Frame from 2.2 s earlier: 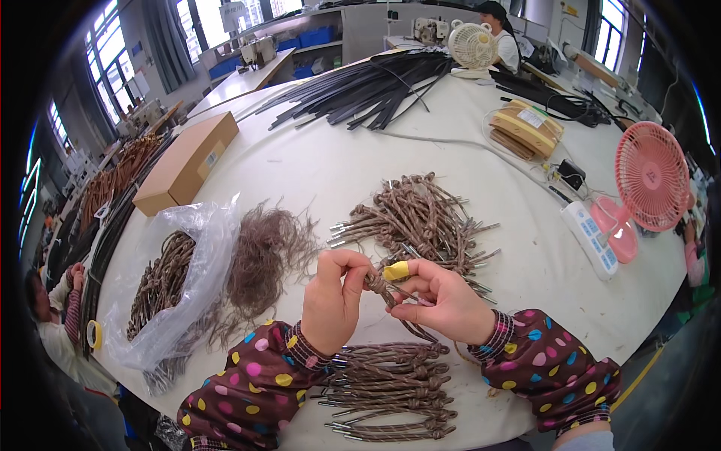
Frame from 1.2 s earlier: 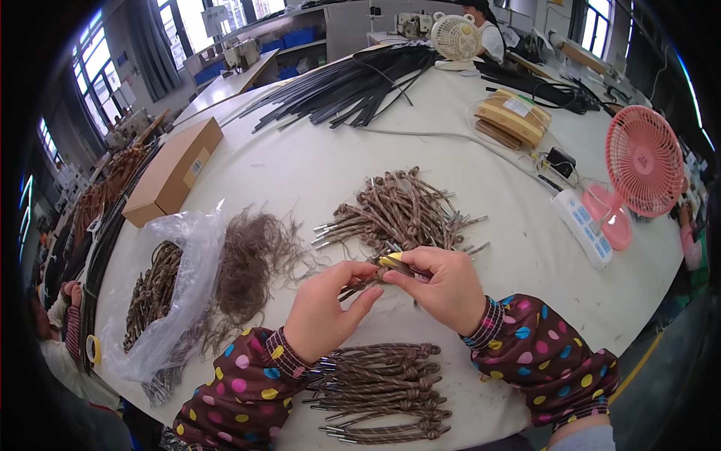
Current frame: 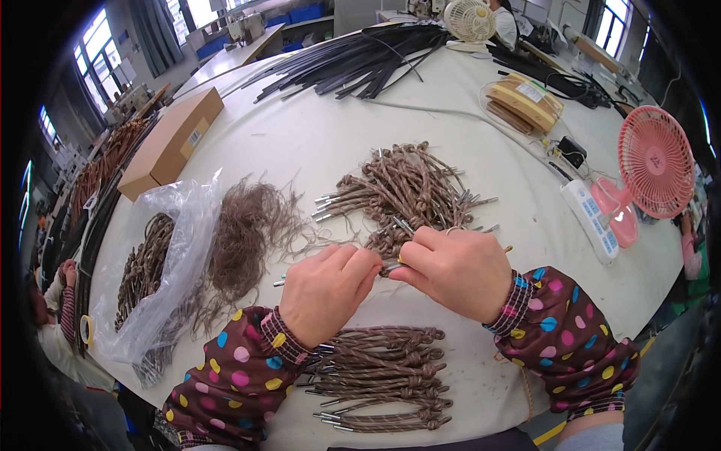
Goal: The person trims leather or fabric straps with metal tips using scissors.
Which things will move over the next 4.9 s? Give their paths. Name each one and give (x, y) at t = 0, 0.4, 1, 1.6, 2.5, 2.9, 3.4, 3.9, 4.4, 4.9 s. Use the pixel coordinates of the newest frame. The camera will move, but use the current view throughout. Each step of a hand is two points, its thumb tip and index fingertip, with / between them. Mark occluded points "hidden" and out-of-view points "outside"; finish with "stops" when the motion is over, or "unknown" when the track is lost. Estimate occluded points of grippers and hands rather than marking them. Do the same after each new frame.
small metal thread snips: (397, 266) (395, 275) (412, 264) (414, 264) (394, 266) (419, 263) (417, 259) (420, 247) (419, 251) (449, 276)
knotted brown cord with metal tips: (381, 269) (383, 280) (383, 263) (385, 262) (384, 268) (382, 270) (369, 260) (366, 266) (385, 268) (386, 267)
left hand: (369, 268)/(369, 265) (373, 271)/(372, 267) (378, 267)/(384, 254) (369, 267)/(374, 261) (367, 274)/(374, 267) (368, 270)/(373, 262) (362, 259)/(364, 236) (375, 274)/(377, 254) (381, 276)/(392, 255) (322, 228)/(318, 219)
right hand: (400, 276)/(420, 262) (404, 282)/(419, 266) (398, 277)/(405, 259) (396, 273)/(402, 265) (402, 275)/(422, 264) (406, 274)/(421, 262) (395, 263)/(404, 268) (402, 250)/(395, 253) (399, 253)/(397, 248) (429, 282)/(431, 258)

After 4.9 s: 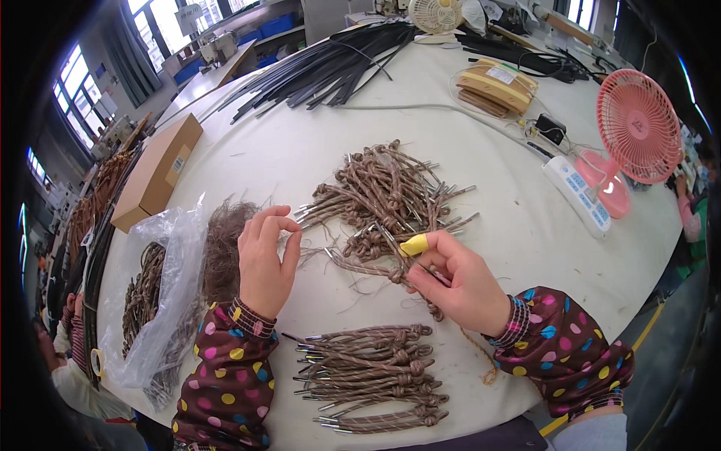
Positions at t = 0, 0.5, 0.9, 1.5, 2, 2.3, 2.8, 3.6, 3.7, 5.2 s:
small metal thread snips: (430, 271) (447, 326) (446, 278) (431, 234) (415, 280) (410, 276) (416, 273) (424, 261) (423, 261) (417, 229)
knotted brown cord with metal tips: (367, 268) (371, 330) (380, 330) stops
knotted brown cord with metal tips: (403, 262) (403, 262) (403, 262) (398, 241) (394, 273) (383, 276) (383, 277) (392, 262) (392, 262) (397, 266)
left hand: (301, 238)/(296, 229) (353, 298)/(373, 287) (265, 249)/(268, 235) (400, 297)/(402, 268) (372, 283)/(369, 256) (377, 284)/(374, 263) (351, 255)/(355, 267) (369, 280)/(371, 251) (369, 280)/(370, 250) (365, 278)/(347, 249)
right hand: (410, 279)/(410, 255) (432, 344)/(430, 314) (429, 292)/(436, 268) (402, 244)/(404, 217) (415, 276)/(404, 248) (404, 286)/(401, 267) (397, 283)/(396, 281) (406, 268)/(406, 268) (405, 269)/(406, 269) (396, 246)/(393, 247)

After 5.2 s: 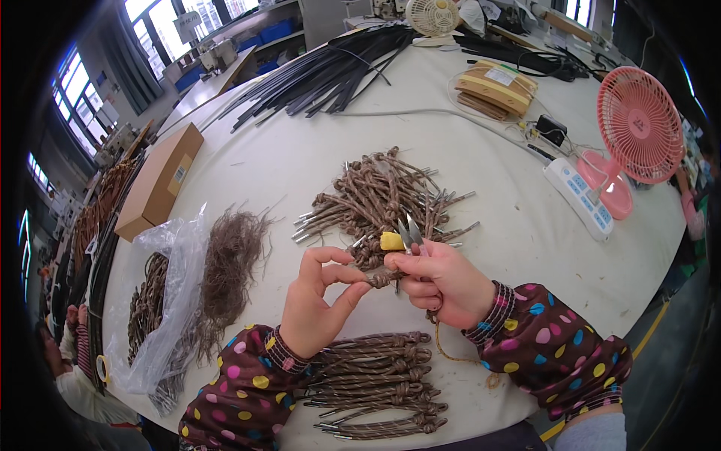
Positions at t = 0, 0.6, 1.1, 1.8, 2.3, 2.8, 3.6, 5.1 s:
small metal thread snips: (412, 239) (434, 218) (422, 262) (410, 278) (417, 266) (386, 265) hidden (394, 256)
knotted brown cord with metal tips: (394, 275) (410, 284) (391, 279) (385, 284) (397, 287) (400, 291) (403, 298) (407, 294)
left hand: (362, 288)/(344, 260) (365, 293)/(347, 272) (367, 292)/(352, 264) (365, 292)/(369, 276) (353, 280)/(353, 273) (351, 275)/(345, 268) (356, 282)/(358, 274) (350, 275)/(351, 255)
right hand: (392, 257)/(389, 257) (416, 236)/(402, 243) (398, 287)/(398, 271) (394, 290)/(405, 280) (385, 283)/(382, 279) (378, 278)/(400, 247) (392, 284)/(400, 271) (379, 269)/(382, 280)

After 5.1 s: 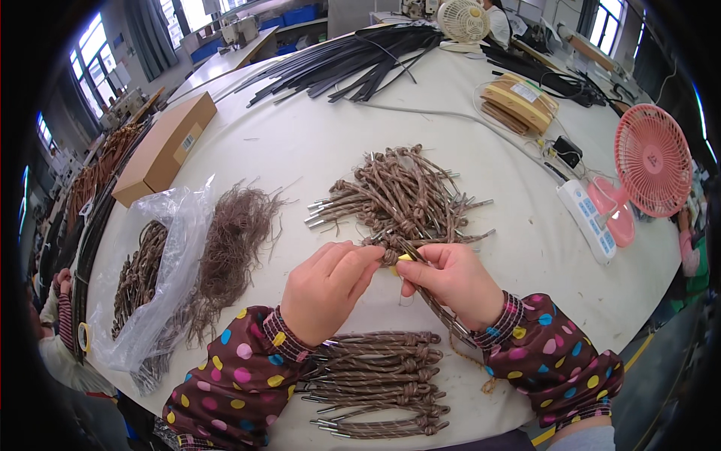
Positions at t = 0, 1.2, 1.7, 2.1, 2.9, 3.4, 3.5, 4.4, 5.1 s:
small metal thread snips: (415, 254) (393, 261) (425, 264) (402, 261) (422, 266) (419, 269) (420, 263) (396, 279) (408, 278)
knotted brown cord with metal tips: (424, 293) (412, 287) (404, 286) (390, 265) (385, 275) (391, 279) (390, 277) (384, 280) (373, 265)
left hand: (366, 267)/(372, 248) (368, 266)/(373, 258) (363, 259)/(364, 249) (370, 250)/(382, 243) (382, 283)/(384, 270) (372, 278)/(376, 273) (373, 276)/(375, 270) (378, 285)/(378, 279) (364, 265)/(363, 258)
right hand: (398, 265)/(398, 277) (396, 269)/(420, 256) (397, 286)/(410, 250) (376, 274)/(392, 230) (398, 277)/(399, 273) (397, 281)/(398, 276) (398, 279)/(396, 278) (403, 284)/(421, 274) (405, 282)/(406, 260)

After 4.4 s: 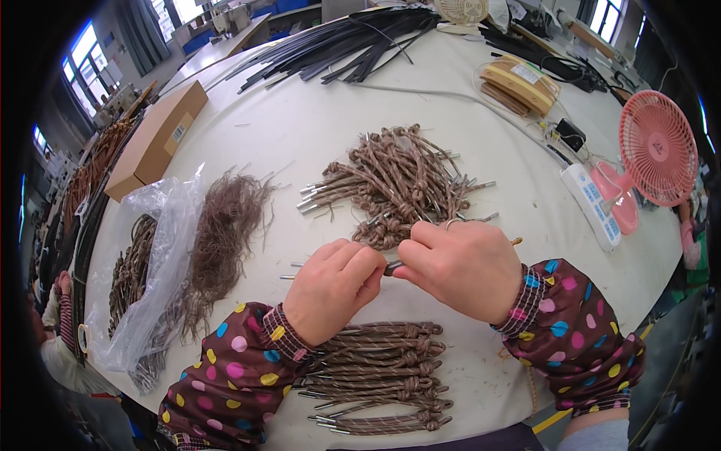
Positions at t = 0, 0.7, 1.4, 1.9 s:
small metal thread snips: (394, 267) (407, 265) (422, 259) (421, 246)
knotted brown cord with metal tips: (381, 267) (369, 252) (389, 260) (387, 261)
left hand: (375, 273)/(374, 267) (360, 253)/(358, 244) (374, 268)/(377, 260) (365, 262)/(369, 257)
right hand: (402, 272)/(421, 261) (404, 270)/(404, 246) (396, 265)/(403, 258) (400, 258)/(398, 260)

